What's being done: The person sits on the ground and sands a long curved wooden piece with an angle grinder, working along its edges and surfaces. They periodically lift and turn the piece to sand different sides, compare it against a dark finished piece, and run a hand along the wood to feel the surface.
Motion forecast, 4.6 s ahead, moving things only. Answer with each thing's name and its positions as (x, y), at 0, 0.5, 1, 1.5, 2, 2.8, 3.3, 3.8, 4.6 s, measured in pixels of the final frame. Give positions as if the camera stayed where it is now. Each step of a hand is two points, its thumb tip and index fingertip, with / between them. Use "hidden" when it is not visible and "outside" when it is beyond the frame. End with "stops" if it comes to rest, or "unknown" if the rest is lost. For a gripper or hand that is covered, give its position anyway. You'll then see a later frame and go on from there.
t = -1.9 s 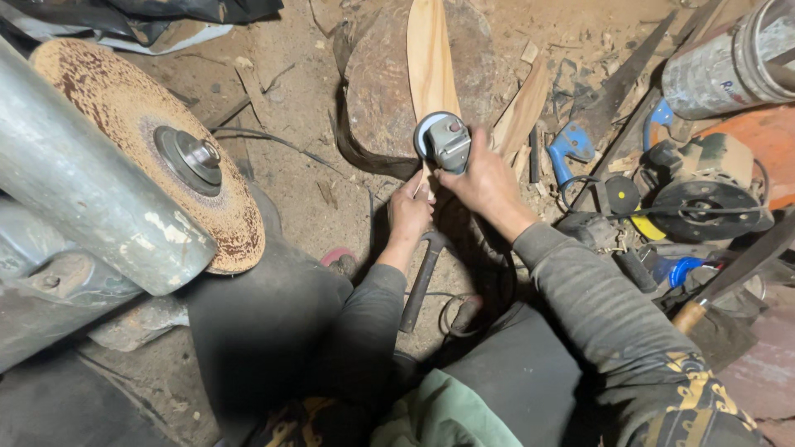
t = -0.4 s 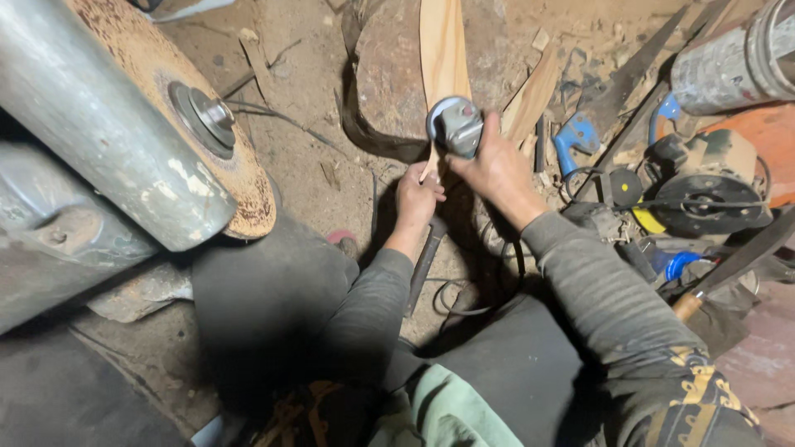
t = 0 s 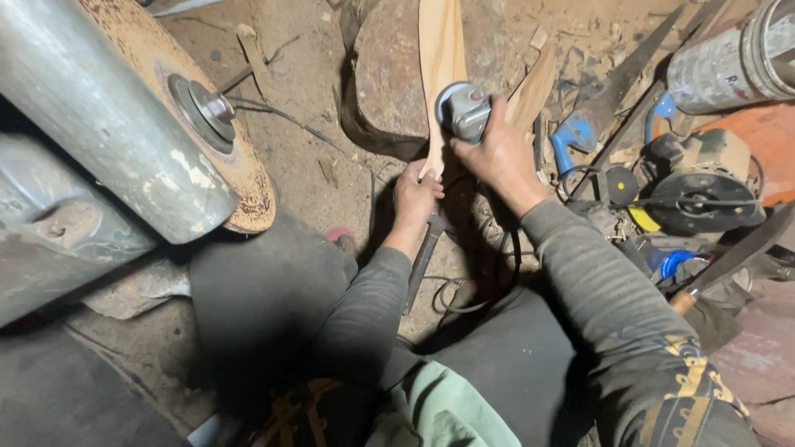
angle grinder with blue body: (476, 137) (474, 131) (464, 157) (494, 148) (495, 152) (515, 151) (488, 162) (483, 139) (481, 122)
curved wooden piece with one dark face: (441, 62) (440, 58) (443, 65) (443, 63) (443, 65) (438, 67) (431, 76) (433, 85) (438, 104)
left hand: (437, 157)/(438, 147) (429, 157)/(434, 146) (422, 155)/(429, 144) (421, 158)/(428, 145) (420, 156)/(428, 145) (430, 157)/(398, 140) (439, 177)/(418, 169) (442, 191)/(422, 180) (448, 215)/(428, 204)
right hand: (454, 146)/(492, 101) (452, 143)/(492, 95) (451, 164)/(485, 116) (464, 153)/(511, 105) (468, 158)/(514, 116) (491, 143)/(545, 111) (468, 163)/(510, 128) (452, 145)/(497, 101) (450, 124)/(494, 79)

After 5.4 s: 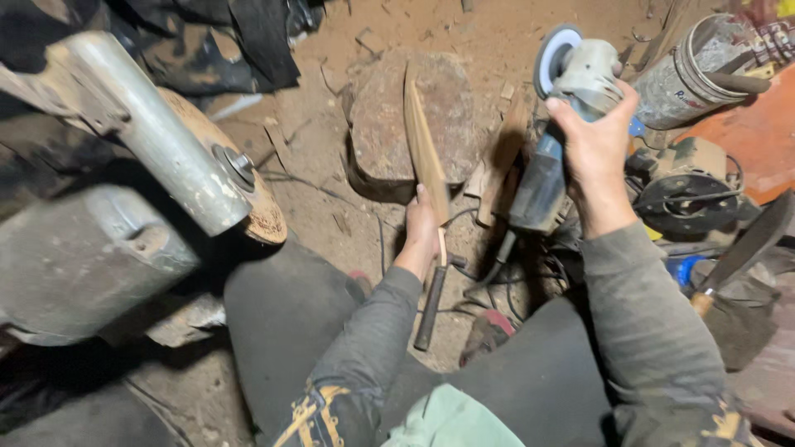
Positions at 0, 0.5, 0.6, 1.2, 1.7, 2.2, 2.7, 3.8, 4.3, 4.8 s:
angle grinder with blue body: (562, 130) (580, 160) (572, 154) (471, 178) (460, 146) (473, 126) (454, 140) (556, 137) (550, 128) (549, 137)
curved wooden piece with one dark face: (425, 155) (428, 121) (428, 122) (430, 190) (439, 194) (437, 195) (433, 204) (392, 154) (393, 156) (412, 100)
pale tapered wooden piece: (506, 151) (506, 151) (506, 151) (506, 151) (506, 151) (506, 151) (506, 151) (506, 151) (506, 151) (512, 134)
left hand: (424, 175)/(440, 182) (423, 164)/(444, 182) (428, 171)/(434, 188) (454, 230)/(428, 236) (461, 236)/(433, 242) (460, 236)/(426, 238) (455, 239)/(422, 241) (380, 187)/(407, 197) (387, 184)/(413, 189) (427, 174)/(424, 140)
right hand: (549, 104)/(606, 78) (575, 129)/(628, 106) (568, 129)/(614, 108) (449, 185)/(479, 141) (432, 148)/(466, 108) (445, 123)/(486, 87) (430, 144)/(465, 102) (589, 117)/(551, 126) (521, 146)/(537, 156) (466, 195)/(492, 154)

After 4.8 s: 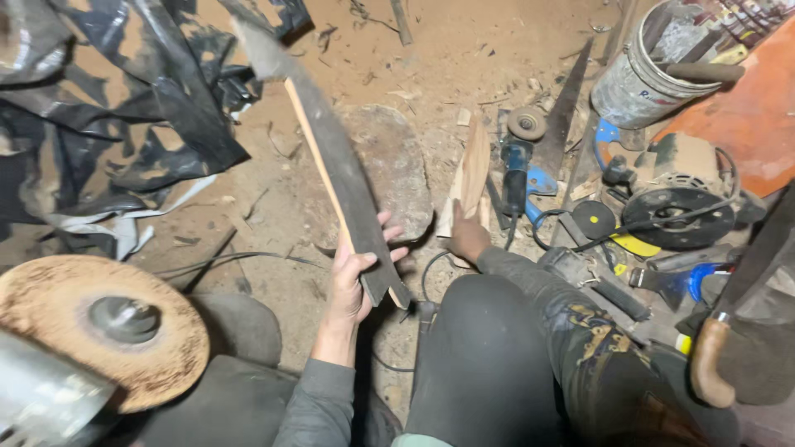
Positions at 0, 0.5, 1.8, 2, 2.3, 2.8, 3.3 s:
curved wooden piece with one dark face: (340, 174) (277, 165) (317, 191) (324, 190) (356, 200) (336, 230) (333, 212)
pale tapered wooden piece: (471, 171) (470, 86) (298, 225) (301, 224) (336, 232) (314, 259) (313, 244)
left hand: (368, 251)/(367, 207) (278, 214)/(344, 180) (364, 238)/(380, 200) (368, 242)/(389, 207) (399, 263)/(398, 214) (365, 217)/(375, 216) (366, 217)/(376, 200)
right hand: (440, 238)/(460, 189) (497, 217)/(522, 143) (381, 324)/(393, 256) (388, 321)/(398, 255) (409, 279)/(413, 227) (386, 316)/(387, 263) (379, 329)/(385, 268)

